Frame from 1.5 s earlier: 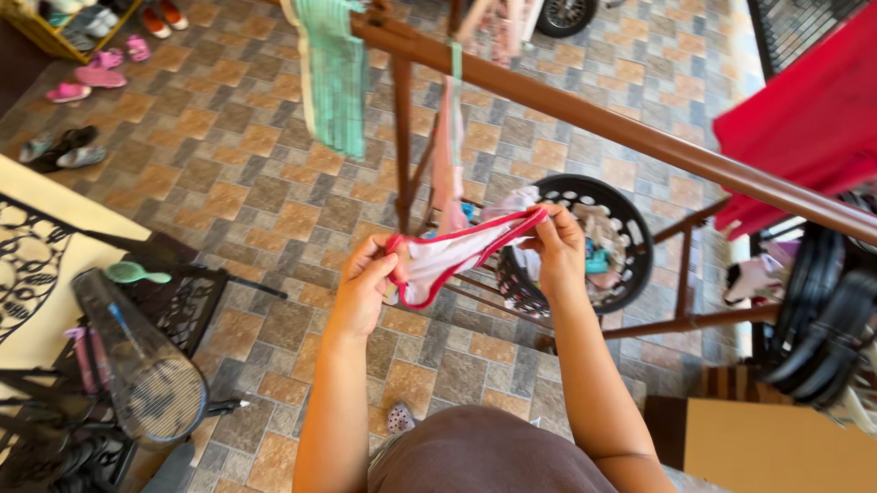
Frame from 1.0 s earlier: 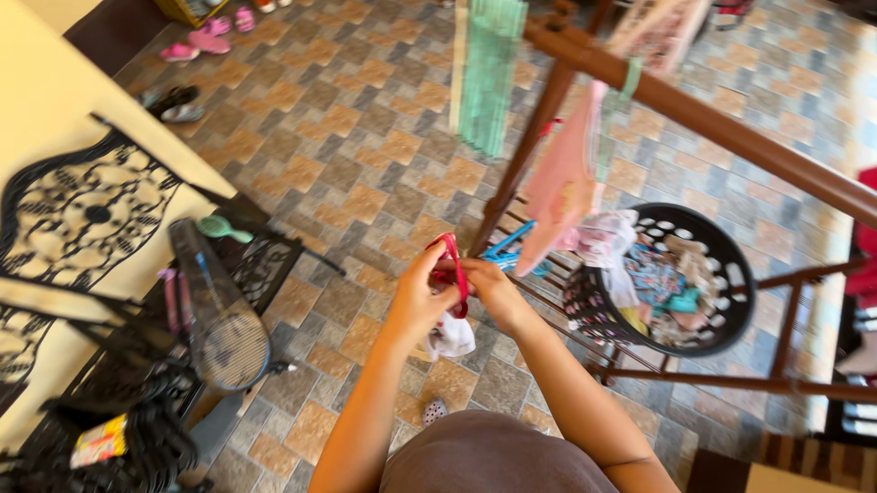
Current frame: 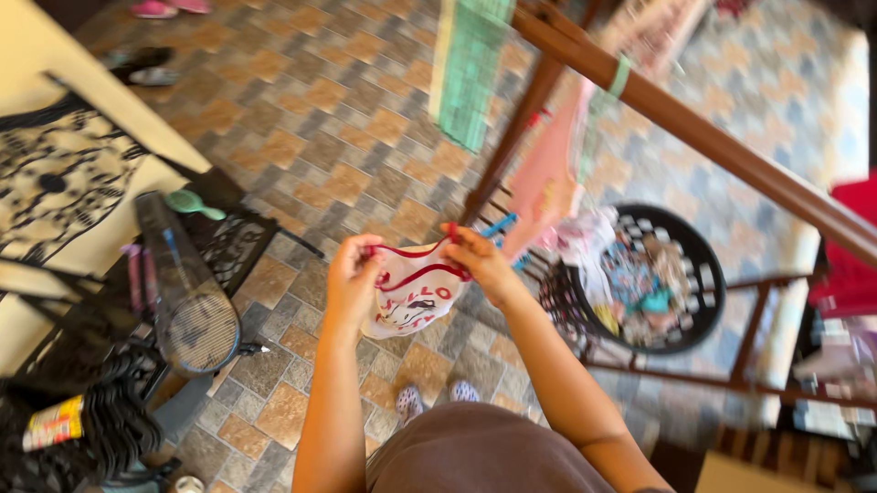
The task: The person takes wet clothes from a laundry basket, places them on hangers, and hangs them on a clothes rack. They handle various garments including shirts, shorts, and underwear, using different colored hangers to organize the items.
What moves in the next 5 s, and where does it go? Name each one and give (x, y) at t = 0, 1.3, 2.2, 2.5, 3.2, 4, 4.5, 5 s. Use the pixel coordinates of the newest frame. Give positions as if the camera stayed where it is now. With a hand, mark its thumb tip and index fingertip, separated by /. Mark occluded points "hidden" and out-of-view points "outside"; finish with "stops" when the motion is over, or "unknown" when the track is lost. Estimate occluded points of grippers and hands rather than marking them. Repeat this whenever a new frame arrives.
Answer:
white Hello Kitty tank top with red trim: (410, 290) (493, 265) (484, 270) (488, 275) (499, 272) (346, 109) outside outside
small blue plastic hanger: hidden hidden hidden (600, 268) (570, 219) outside outside outside
left hand: (379, 260)/(377, 245) (491, 245)/(492, 241) (487, 245)/(492, 239) (486, 236)/(495, 227) (507, 208)/(515, 191) outside outside outside
right hand: (453, 250)/(446, 233) (556, 251)/(555, 255) (553, 258)/(555, 259) (610, 296)/(612, 300) (622, 208)/(638, 190) (471, 14)/(460, 1) outside outside

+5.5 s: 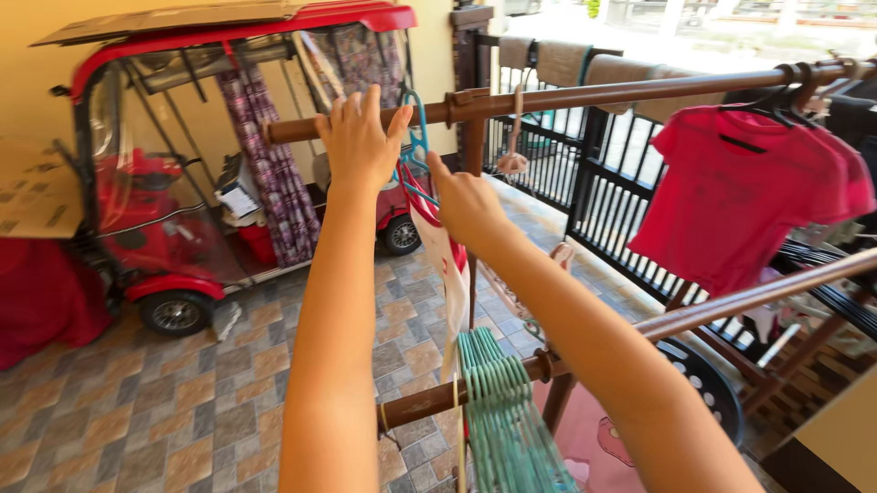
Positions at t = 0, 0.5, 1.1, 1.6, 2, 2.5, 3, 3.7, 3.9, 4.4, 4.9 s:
white Hello Kitty tank top with red trim: (441, 260) (427, 272) (517, 294) stops
small blue plastic hanger: (415, 164) (418, 161) (552, 196) hidden hidden hidden hidden hidden hidden hidden hidden
pale white camisole: hidden hidden hidden hidden (588, 436) (662, 420) (715, 442) outside outside outside outside
left hand: (408, 110)/(375, 92) (430, 112)/(367, 87) (684, 269)/(716, 233) (760, 402)/(757, 378) (748, 445)/(730, 411) (658, 430)/(633, 418) (719, 479)/(710, 474) outside outside outside outside
right hand: (446, 203)/(437, 150) (424, 204)/(433, 154) (706, 347)/(708, 343) (646, 446)/(638, 438) (601, 444)/(599, 441) (638, 374)/(625, 369) (677, 421)/(652, 394) outside outside outside outside

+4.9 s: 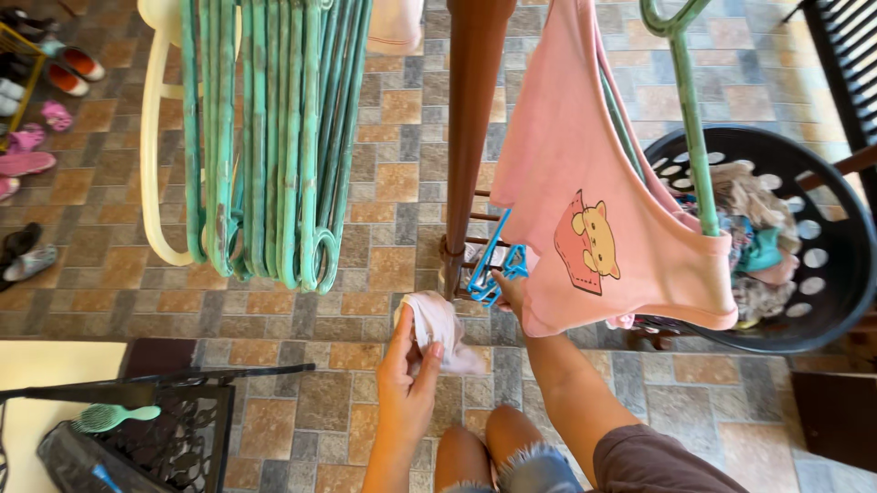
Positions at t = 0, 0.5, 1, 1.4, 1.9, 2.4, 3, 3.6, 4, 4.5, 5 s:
pale white camisole: (438, 331) (432, 364) (290, 433) outside outside outside outside outside outside outside outside
small blue plastic hanger: (491, 257) (478, 275) (430, 421) outside outside outside outside outside outside outside hidden
left hand: (440, 348)/(410, 307) (420, 371)/(382, 325) (249, 431)/(218, 365) outside outside outside outside outside outside outside unknown
right hand: (493, 270)/(501, 298) (502, 294)/(510, 292) (494, 477)/(492, 463) outside outside outside outside outside outside outside unknown

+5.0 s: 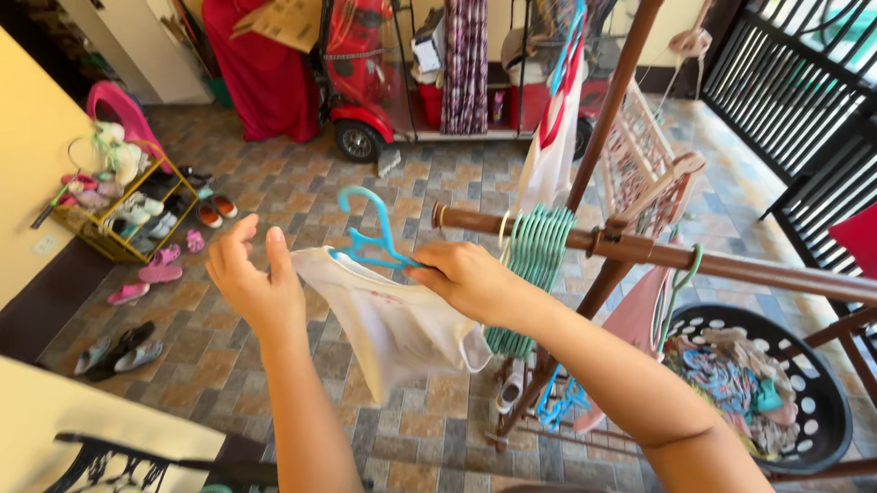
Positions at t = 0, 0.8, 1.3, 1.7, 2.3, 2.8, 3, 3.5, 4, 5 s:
pale white camisole: (397, 326) (518, 106) (544, 133) (517, 127) (508, 129) stops
small blue plastic hanger: (373, 249) outside outside outside hidden hidden hidden hidden hidden hidden
light blue patterned shorts: (715, 379) (715, 379) (715, 379) (715, 379) (715, 379) (715, 379) (693, 353) (744, 352) (772, 367) outside
left hand: (278, 231)/(256, 219) (499, 5)/outside outside outside outside (748, 391)/(733, 392) (698, 385)/(688, 383) (740, 325)/(740, 321) (721, 318)/(738, 330) outside
right hand: (412, 275)/(419, 270) (537, 22)/outside (554, 21)/(567, 1) (552, 8)/outside outside outside/(876, 458) (838, 454)/(823, 450) (754, 379)/(733, 379) (806, 359)/(784, 351) outside

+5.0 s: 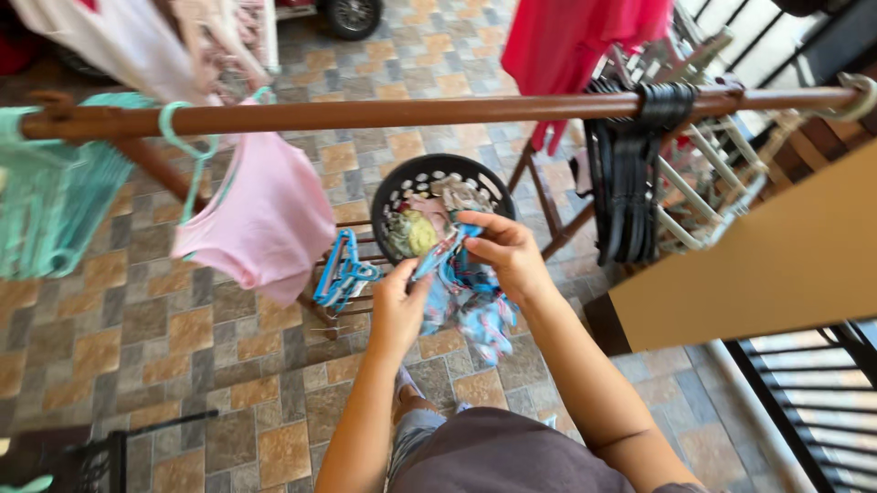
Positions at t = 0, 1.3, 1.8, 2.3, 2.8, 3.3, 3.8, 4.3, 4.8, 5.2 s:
light blue patterned shorts: (463, 294) outside (13, 387) (51, 393) (183, 341) (360, 333) (265, 247) (261, 216) stops
mint green plastic hanger: hidden (119, 179) (110, 207) (215, 314) (215, 324) (341, 275) (223, 160) (208, 167) stops
cream dotted shorts: (463, 199) (463, 199) (463, 199) (463, 199) (463, 199) (463, 199) (463, 199) (463, 199) (463, 199) (440, 193)
left hand: (432, 276)/(430, 258) outside outside (35, 348)/(31, 345) (97, 312)/(113, 295) (269, 251)/(270, 242) (161, 213)/(168, 181) (203, 201)/(199, 176) (365, 247)/(368, 237) (394, 246)/(406, 250)
right hand: (469, 242)/(462, 216) (107, 200)/(135, 215) (99, 198)/(126, 218) (205, 336)/(207, 340) (265, 370)/(272, 359) (361, 307)/(381, 317) (222, 168)/(231, 195) (292, 197)/(289, 202) (428, 213)/(435, 207) (435, 208)/(437, 197)

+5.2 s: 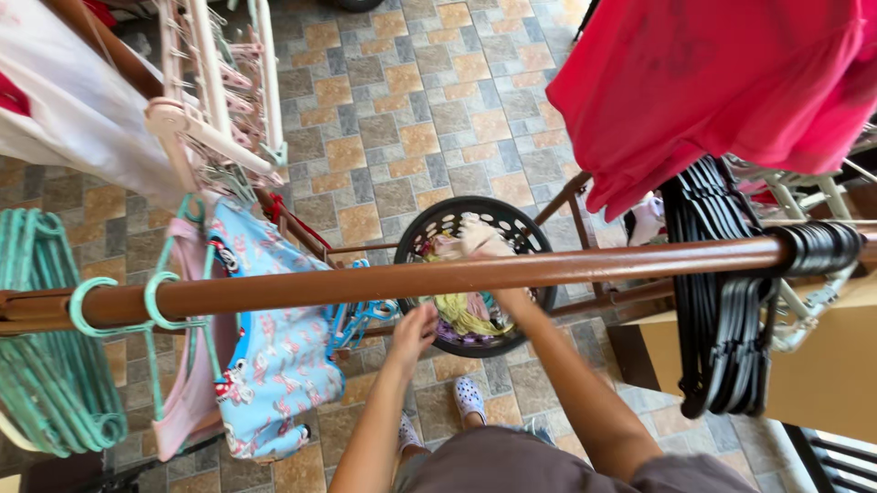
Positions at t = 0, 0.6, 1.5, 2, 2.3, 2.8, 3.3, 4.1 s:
cream dotted shorts: (476, 241) (457, 295) outside outside outside outside outside outside
mint green plastic hanger: hidden hidden hidden (74, 362) (150, 459) outside outside outside
left hand: (422, 308)/(433, 307) (449, 320)/(433, 282) outside outside outside outside outside outside
right hand: (473, 271)/(473, 252) (478, 278)/(472, 257) outside/(107, 492) (53, 365)/(89, 359) (166, 487)/(185, 487) outside outside outside

